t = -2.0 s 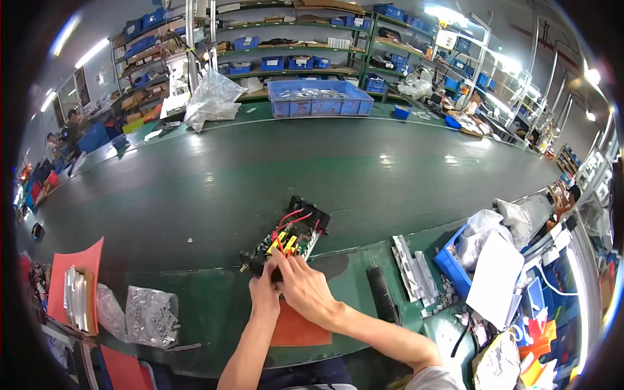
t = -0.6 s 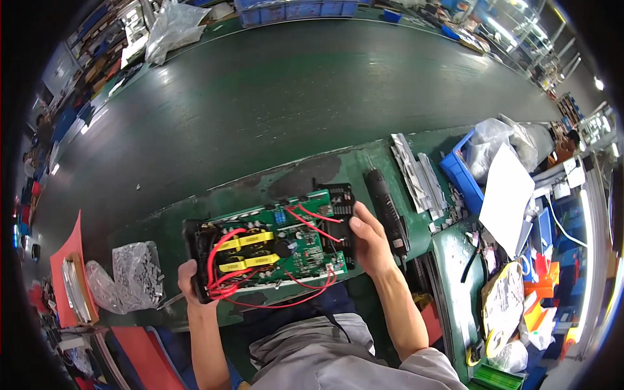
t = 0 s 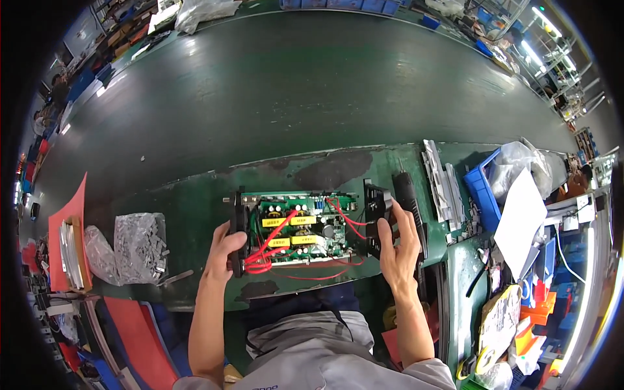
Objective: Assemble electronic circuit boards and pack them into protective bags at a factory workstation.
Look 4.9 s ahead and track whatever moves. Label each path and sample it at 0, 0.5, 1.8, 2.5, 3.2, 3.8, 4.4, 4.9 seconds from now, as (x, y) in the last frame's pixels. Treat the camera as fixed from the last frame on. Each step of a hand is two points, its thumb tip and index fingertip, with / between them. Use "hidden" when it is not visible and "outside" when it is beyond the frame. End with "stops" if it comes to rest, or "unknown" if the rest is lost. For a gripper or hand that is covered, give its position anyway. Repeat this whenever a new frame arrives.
green circuit board assembly with black end panels: (304, 230) (306, 225) (307, 232) (303, 250) (310, 228) (305, 242) (305, 249) (303, 239)
left hand: (236, 237)/(249, 223) (252, 246)/(235, 216) (243, 248)/(231, 225) (233, 244)/(222, 226) (244, 251)/(229, 228) (240, 290)/(213, 268) (234, 290)/(210, 269) (232, 244)/(208, 231)
right hand: (381, 221)/(389, 200) (396, 257)/(400, 248) (392, 266)/(396, 259) (383, 206)/(379, 193) (360, 204)/(362, 195) (372, 194)/(361, 197) (378, 197)/(346, 190) (373, 190)/(353, 181)

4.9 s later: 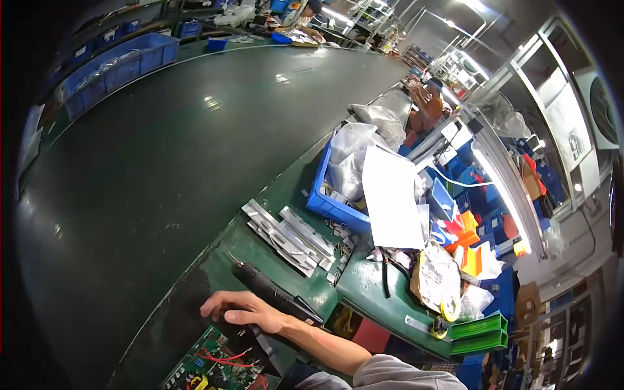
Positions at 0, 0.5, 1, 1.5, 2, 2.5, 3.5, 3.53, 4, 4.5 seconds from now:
green circuit board assembly with black end panels: (215, 369) (209, 368) (207, 370) (207, 374) (211, 383) (208, 380) (181, 304) (184, 305) (204, 328) (286, 315)
left hand: outside outside outside outside outside outside (136, 336)/(101, 322) (137, 337)/(100, 323) (144, 373)/(92, 368) (239, 368)/(189, 380)
right hand: (224, 318)/(203, 313) (213, 338)/(199, 333) (205, 344)/(200, 334) (188, 356)/(187, 348) (196, 359)/(193, 352) (228, 313)/(197, 315) (262, 372)/(255, 363) (263, 372)/(257, 363) outside/(235, 374) outside/(263, 383)

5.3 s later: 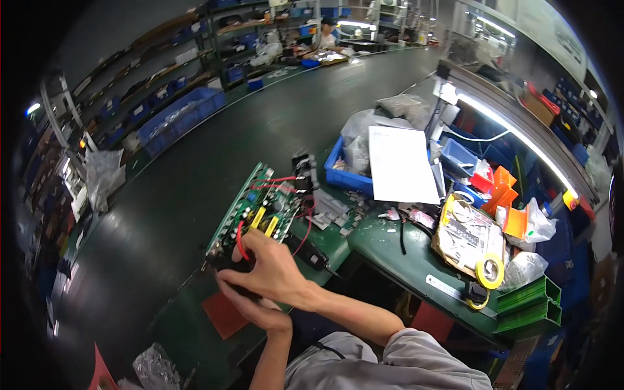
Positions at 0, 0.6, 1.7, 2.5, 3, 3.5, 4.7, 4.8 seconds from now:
green circuit board assembly with black end panels: (261, 216) (247, 229) (340, 106) (377, 77) (355, 79) (330, 112) (407, 95) (414, 93)
left hand: (249, 297)/(218, 277) (243, 310)/(219, 279) (269, 145)/(271, 140) (274, 177)/(274, 179) (277, 189)/(274, 195) (274, 187)/(273, 193) (264, 187)/(262, 193) (264, 186)/(263, 192)
right hand: (224, 275)/(242, 259) (232, 292)/(245, 273) (315, 129)/(335, 121) (357, 88)/(367, 84) (336, 91)/(343, 87) (316, 131)/(320, 121) (397, 102)/(399, 96) (402, 100)/(405, 93)

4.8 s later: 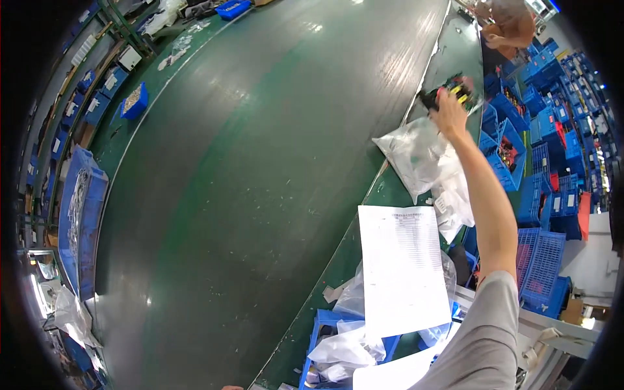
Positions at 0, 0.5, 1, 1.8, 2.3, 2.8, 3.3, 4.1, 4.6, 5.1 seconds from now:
large clear plastic bag with green sticker: (414, 153) (418, 151) (414, 164) (413, 164) (422, 160) (429, 177) (417, 222) (418, 227) (401, 227) (406, 240)
right hand: (429, 110)/(439, 97) (447, 130)/(463, 130) (443, 177)/(448, 171) (444, 142)/(455, 147) (448, 121)/(454, 130) (480, 141)/(471, 145) (463, 215)/(483, 203) (448, 208)/(453, 201) (429, 217)/(429, 204) (460, 182)/(466, 172)

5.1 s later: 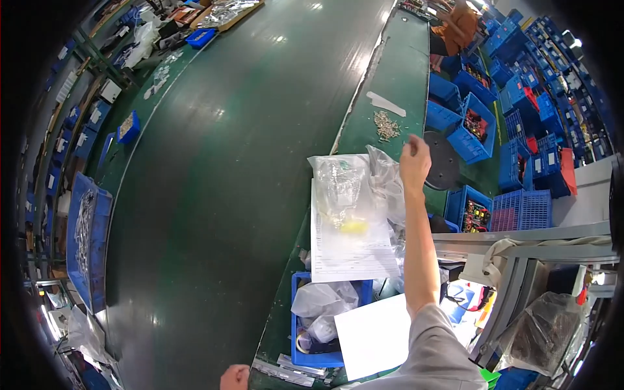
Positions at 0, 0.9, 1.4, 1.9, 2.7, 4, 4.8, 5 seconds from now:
handful of small screws: (386, 126) (386, 126) (380, 121) (374, 124) hidden (300, 340) outside outside
left hand: (245, 374)/(244, 370) (320, 155)/(317, 148) (321, 197)/(325, 190) (317, 198)/(323, 190) (317, 198)/(323, 189) (245, 365)/(246, 361) outside/(263, 389) outside/(251, 389)
right hand: (404, 147)/(408, 138) (390, 124)/(405, 118) (372, 125)/(396, 112) (366, 129)/(374, 113) (368, 121)/(374, 124) (300, 282)/(309, 307) (265, 388)/outside outside

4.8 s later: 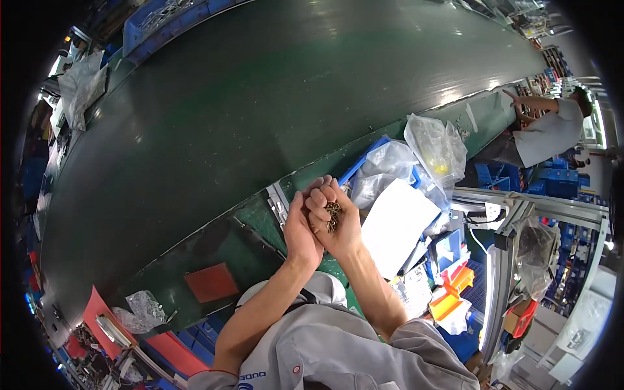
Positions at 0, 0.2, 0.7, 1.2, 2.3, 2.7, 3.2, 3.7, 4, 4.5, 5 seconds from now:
handful of small screws: (331, 214) (327, 215) (326, 227) (338, 225) hidden hidden hidden hidden hidden hidden hidden
left hand: (295, 196)/(319, 186) (285, 192)/(311, 177) (274, 202)/(294, 194) (283, 215)/(293, 216) (293, 221)/(288, 222) (254, 254)/(253, 251) (238, 267)/(239, 265) (175, 293)/(174, 290) (157, 310)/(151, 312) (136, 309)/(130, 308) (144, 316)/(139, 311)
right hand: (334, 180)/(332, 198) (331, 183)/(324, 195) (333, 202)/(318, 209) (339, 199)/(335, 216) (310, 236)/(310, 249) (297, 229)/(311, 243) (296, 218)/(310, 231) (230, 244)/(249, 251) (174, 266)/(190, 272) (131, 288)/(136, 293) (141, 293)/(151, 297)

